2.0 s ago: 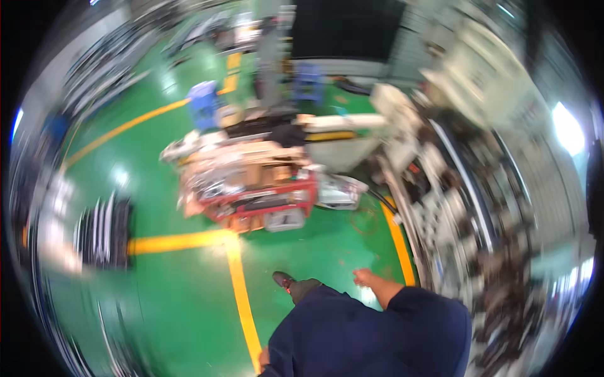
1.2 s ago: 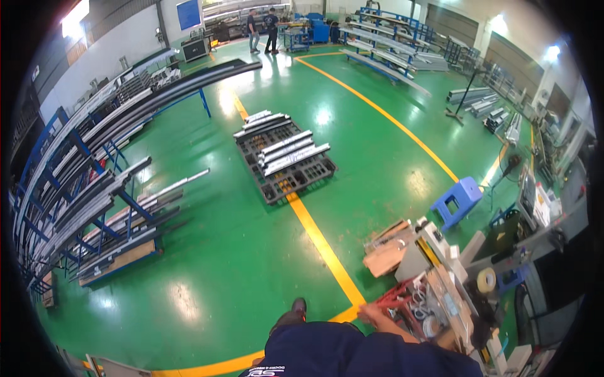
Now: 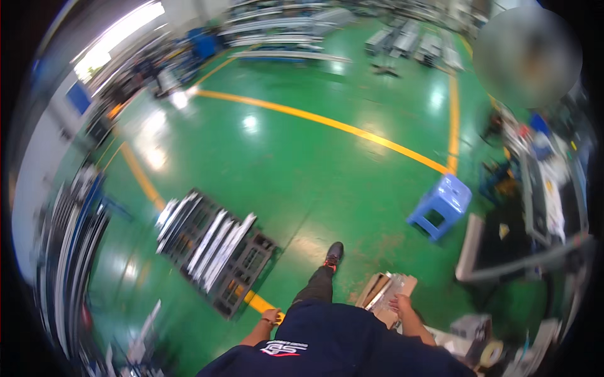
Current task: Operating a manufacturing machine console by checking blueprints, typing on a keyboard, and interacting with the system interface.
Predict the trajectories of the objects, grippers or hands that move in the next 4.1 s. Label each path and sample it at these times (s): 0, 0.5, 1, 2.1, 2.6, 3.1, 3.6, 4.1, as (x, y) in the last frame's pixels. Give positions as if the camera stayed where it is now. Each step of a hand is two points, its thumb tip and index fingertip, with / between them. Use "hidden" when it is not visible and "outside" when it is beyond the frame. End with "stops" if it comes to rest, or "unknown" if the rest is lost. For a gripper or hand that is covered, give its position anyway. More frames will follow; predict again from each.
left hand: (281, 309)/(281, 309) (342, 185)/(338, 185) (473, 157)/(472, 151) (572, 164)/(570, 155) (572, 165)/(571, 159) (565, 163)/(566, 160) (536, 234)/(536, 240) (467, 221)/(465, 229)
right hand: (394, 293)/(392, 296) (404, 281)/(400, 284) (434, 274)/(429, 277) (436, 267)/(431, 266) (444, 262)/(439, 264) (439, 245)/(435, 245) (385, 227)/(384, 228) (390, 225)/(390, 224)

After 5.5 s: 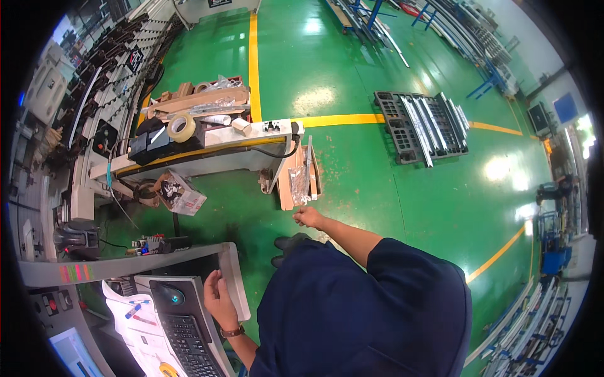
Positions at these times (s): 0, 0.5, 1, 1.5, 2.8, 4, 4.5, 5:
stapled blueprint booklet: (151, 351) (151, 351) (151, 351) (151, 351) (163, 372) (154, 362) (161, 348) (161, 355)
yellow tape measure: (168, 370) (168, 370) (168, 370) (168, 370) (153, 341) hidden (134, 311) (134, 311)
left hand: (221, 281)/(215, 271) (243, 266)/(239, 258) (246, 254)/(242, 245) (229, 294)/(218, 288) outside outside outside/(167, 375) outside
right hand: (292, 216)/(293, 218) (271, 200)/(271, 202) (273, 200)/(272, 201) (217, 206)/(214, 206) (155, 340)/(144, 337) (130, 339)/(131, 333) (146, 322)/(141, 310) (149, 318)/(156, 321)

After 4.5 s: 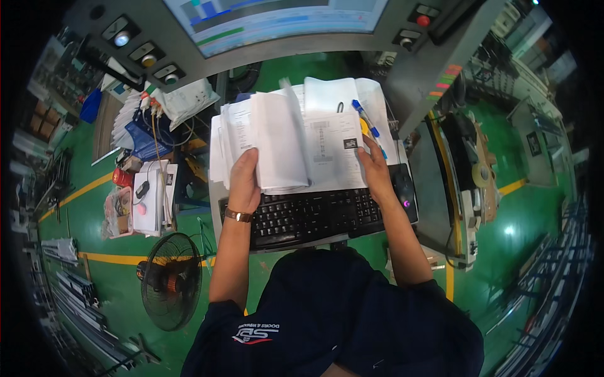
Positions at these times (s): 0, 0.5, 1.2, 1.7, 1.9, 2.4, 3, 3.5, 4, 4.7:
stapled blueprint booklet: (297, 146) (292, 146) (299, 145) (261, 146) (277, 140) (292, 131) (292, 151) (285, 149) stops
red and white marker pen: (375, 145) (375, 145) (375, 145) (375, 145) (375, 145) (376, 142) (376, 139) (382, 149) (319, 140) (282, 112)
red marker cap: (380, 154) (380, 154) (380, 154) (380, 154) (380, 154) hidden hidden (390, 163) (310, 171) (269, 165)
left hand: (249, 151)/(261, 148) (214, 156)/(226, 150) (235, 149)/(245, 146) (362, 233)/(365, 176) (337, 201)/(319, 150) (248, 166)/(216, 144) (252, 160)/(229, 139) (270, 164)/(253, 145) (312, 177)/(306, 181) (272, 167)/(265, 160)
right hand: (358, 147)/(360, 136) (363, 152)/(351, 156) (361, 152)/(353, 154) (321, 137)/(331, 119) (331, 140)/(339, 112) (355, 146)/(348, 132) (373, 146)/(380, 143) (385, 151)/(387, 154) (307, 155)/(313, 161) (267, 120)/(273, 119)

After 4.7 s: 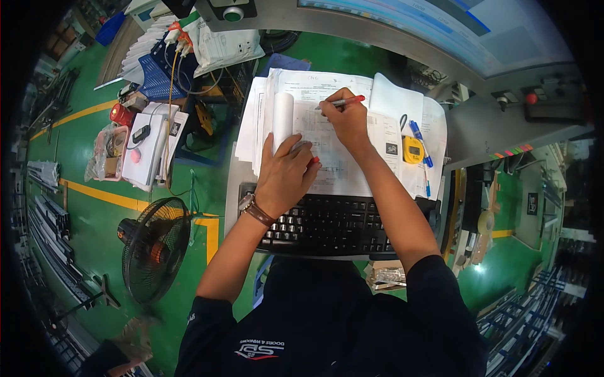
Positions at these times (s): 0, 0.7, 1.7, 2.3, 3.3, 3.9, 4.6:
red and white marker pen: (341, 102) (341, 104) (386, 151) (430, 182) (403, 149) stops
red marker cap: (313, 162) (314, 161) (346, 173) (406, 206) (407, 174) stops
left hand: (316, 164)/(310, 153) (316, 164)/(312, 150) (347, 178)/(346, 171) (403, 212)/(404, 208) (412, 191)/(404, 177) (405, 191)/(406, 171) (239, 199)/(234, 189)
right hand: (321, 105)/(327, 105) (321, 105)/(327, 106) (374, 154)/(369, 155) (424, 195)/(421, 193) (418, 217)/(437, 203) (417, 220)/(437, 208) (420, 221)/(438, 210)

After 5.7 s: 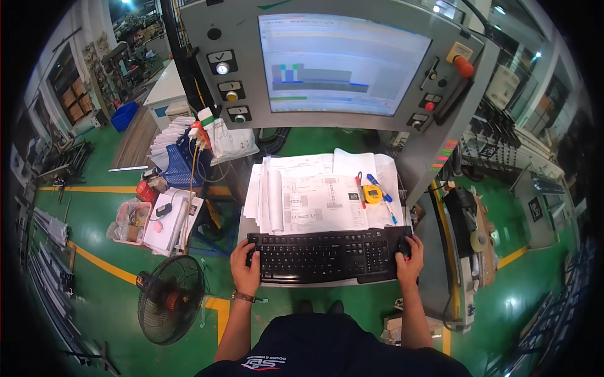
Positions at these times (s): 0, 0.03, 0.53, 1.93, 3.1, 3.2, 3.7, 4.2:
right hand: (400, 253)/(409, 237) (400, 253)/(409, 237) (399, 248)/(409, 234) (400, 250)/(409, 237) (382, 256)/(380, 251) (382, 258)/(380, 253) (400, 247)/(412, 234) (397, 250)/(408, 235)

